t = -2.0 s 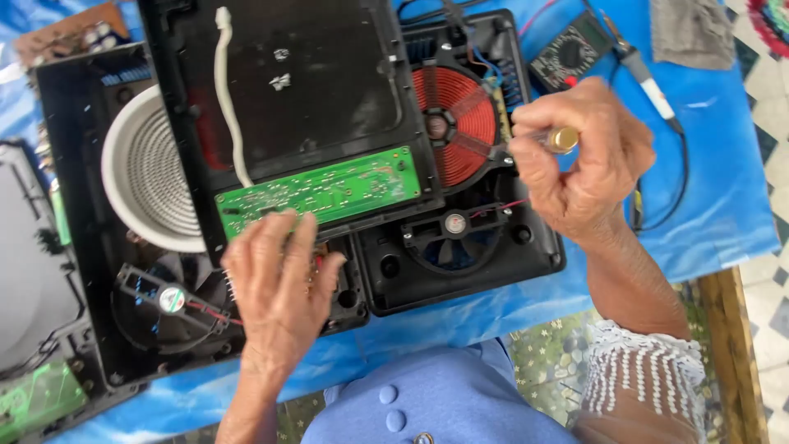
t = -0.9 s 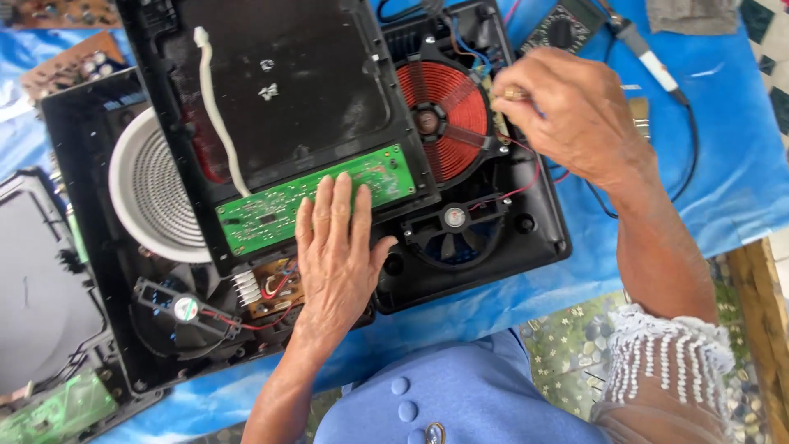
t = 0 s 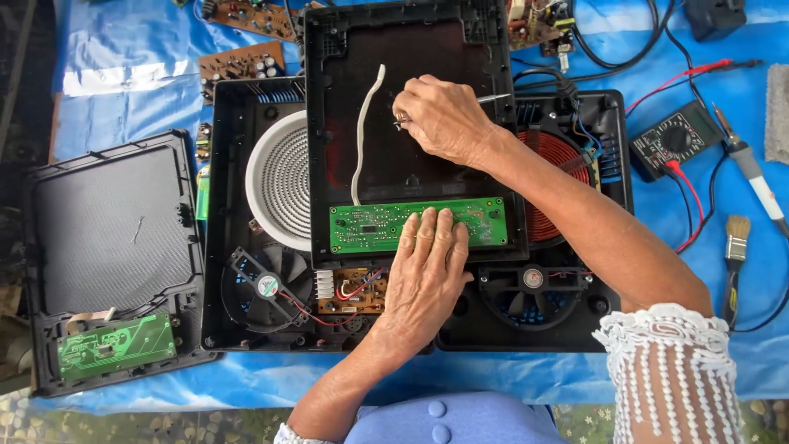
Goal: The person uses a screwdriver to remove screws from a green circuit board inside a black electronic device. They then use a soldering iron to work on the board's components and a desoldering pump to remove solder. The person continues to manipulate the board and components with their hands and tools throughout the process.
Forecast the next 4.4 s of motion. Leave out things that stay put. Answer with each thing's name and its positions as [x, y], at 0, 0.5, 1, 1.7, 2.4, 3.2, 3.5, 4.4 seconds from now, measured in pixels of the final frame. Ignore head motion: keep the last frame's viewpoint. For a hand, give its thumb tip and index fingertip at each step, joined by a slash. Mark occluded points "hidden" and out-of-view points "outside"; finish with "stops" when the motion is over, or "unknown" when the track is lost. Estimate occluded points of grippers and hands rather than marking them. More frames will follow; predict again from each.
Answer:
clear tester screwdriver with brass cap: [450, 109] [455, 108] [468, 108] [477, 106] [422, 142] [382, 181] [355, 188] [352, 189]
left hand: [468, 275]/[460, 224] [467, 276]/[460, 224] [466, 281]/[461, 226] [465, 278]/[461, 226] [461, 269]/[446, 216] [451, 268]/[437, 215] [449, 266]/[438, 218] [452, 268]/[438, 222]
right hand: [404, 124]/[408, 119] [406, 124]/[414, 112] [422, 120]/[423, 109] [429, 118]/[438, 102] [394, 143]/[395, 149] [353, 195]/[381, 190] [333, 206]/[329, 207] [327, 208]/[318, 204]

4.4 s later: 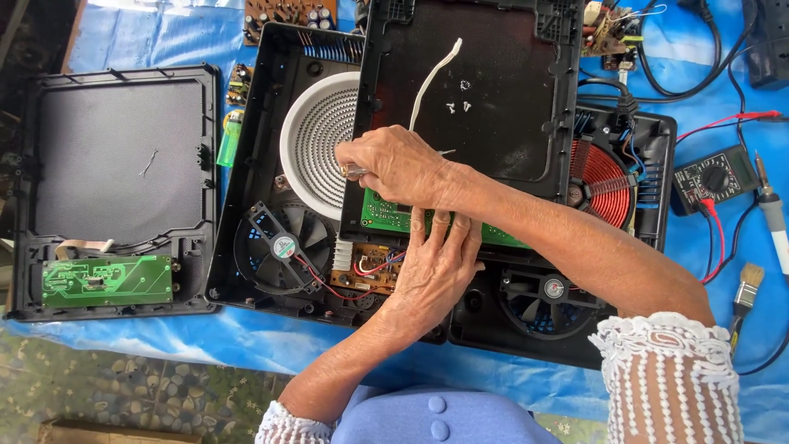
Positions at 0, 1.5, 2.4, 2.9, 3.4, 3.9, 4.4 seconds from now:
clear tester screwdriver with brass cap: [394, 164] [390, 147] [403, 156] [389, 157] [391, 161] [402, 161] [400, 159]
right hand: [363, 178]/[358, 172] [361, 162]/[354, 157] [370, 180]/[375, 178] [368, 170]/[378, 174] [366, 177]/[358, 178] stops

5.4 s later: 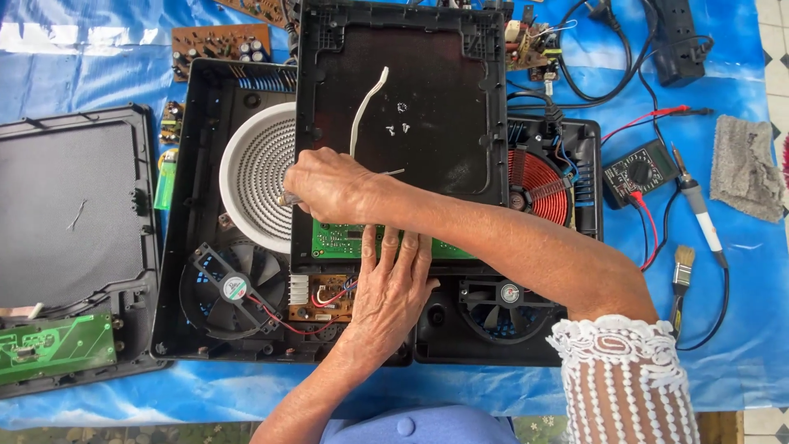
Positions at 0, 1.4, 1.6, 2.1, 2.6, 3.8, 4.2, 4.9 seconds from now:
clear tester screwdriver with brass cap: [338, 186] [352, 190] [350, 189] [355, 185] [350, 181] [308, 166] [326, 194] [328, 192]
left hand: [433, 282]/[427, 230] [435, 281]/[427, 230] [435, 280]/[427, 231] [433, 280]/[428, 229] [434, 280]/[429, 229] [435, 281]/[425, 227] [413, 281]/[408, 259] [305, 221]/[311, 216]
right hand: [305, 206]/[306, 204] [312, 212]/[313, 203] [307, 212]/[312, 200] [311, 217]/[310, 206] [309, 211]/[316, 199] [296, 168]/[308, 177] [304, 219]/[301, 199] [305, 207]/[299, 202]

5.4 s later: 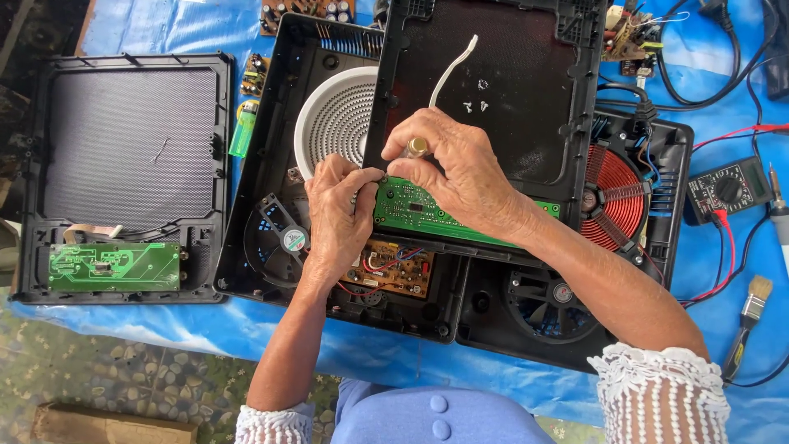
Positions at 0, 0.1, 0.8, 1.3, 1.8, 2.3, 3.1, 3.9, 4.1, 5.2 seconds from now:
clear tester screwdriver with brass cap: [412, 152] [406, 149] hidden hidden hidden [388, 143] [386, 164] [400, 177] [404, 175] [612, 274]
left hand: [373, 185]/[380, 180] [373, 186]/[378, 181] [357, 190]/[359, 202] [364, 182]/[376, 185] [374, 160]/[383, 173] [393, 159]/[382, 152] [399, 169]/[389, 166] [403, 187]/[398, 169] [401, 184]/[403, 160] [487, 264]/[498, 231]
right hand: [389, 163]/[385, 157] [382, 161]/[383, 151] [381, 152]/[319, 135] [356, 137]/[348, 134] [351, 143]/[377, 138] [360, 143]/[392, 142] [362, 165]/[401, 164] [371, 194]/[388, 171] [382, 188]/[389, 169] [597, 284]/[606, 263]

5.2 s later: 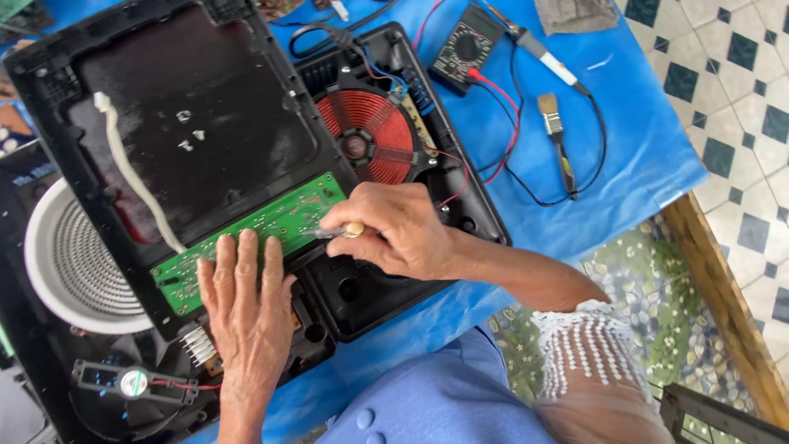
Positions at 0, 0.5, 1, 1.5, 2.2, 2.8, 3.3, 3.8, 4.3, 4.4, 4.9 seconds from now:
clear tester screwdriver with brass cap: [333, 232] [313, 268] [324, 260] [329, 248] [368, 140] [318, 165] [289, 173] [301, 167] stops
left hand: [293, 273]/[274, 242] [288, 265]/[276, 241] [282, 272]/[266, 245] [277, 270]/[261, 248] [272, 272]/[268, 248] [313, 267]/[275, 246] [321, 262]/[274, 233] [326, 258]/[276, 235] [325, 283]/[286, 245] [330, 300]/[292, 257] outside
right hand: [330, 249]/[328, 224] [309, 295]/[312, 266] [300, 276]/[298, 261] [296, 266]/[296, 261] [367, 150]/[369, 140] [343, 168]/[329, 164] [309, 169]/[305, 168] [546, 105]/[545, 106] [569, 72]/[586, 68] [565, 77]/[578, 64] [584, 75]/[589, 69]

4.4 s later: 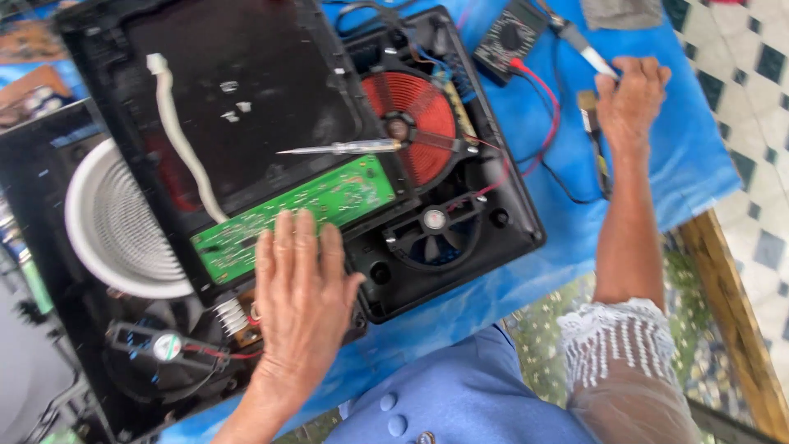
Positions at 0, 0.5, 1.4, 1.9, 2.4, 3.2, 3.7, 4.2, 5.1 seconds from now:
white and gray soldering iron: [579, 43] [588, 49] [437, 256] [431, 258] [381, 191] [343, 165] [330, 182] [340, 182] [346, 183]
left hand: [362, 275]/[331, 228] outside/[424, 406] [365, 250]/[365, 237] [367, 270]/[363, 242] [302, 277]/[274, 259] [313, 284]/[280, 259] [59, 394]/[47, 374] outside outside
right hand: [602, 71]/[617, 60] [622, 70]/[629, 64] [538, 258]/[569, 261] [411, 259]/[408, 222] [345, 202]/[347, 188] [308, 176]/[303, 174] [285, 212]/[287, 190] [293, 207]/[299, 187] [298, 208]/[305, 191]

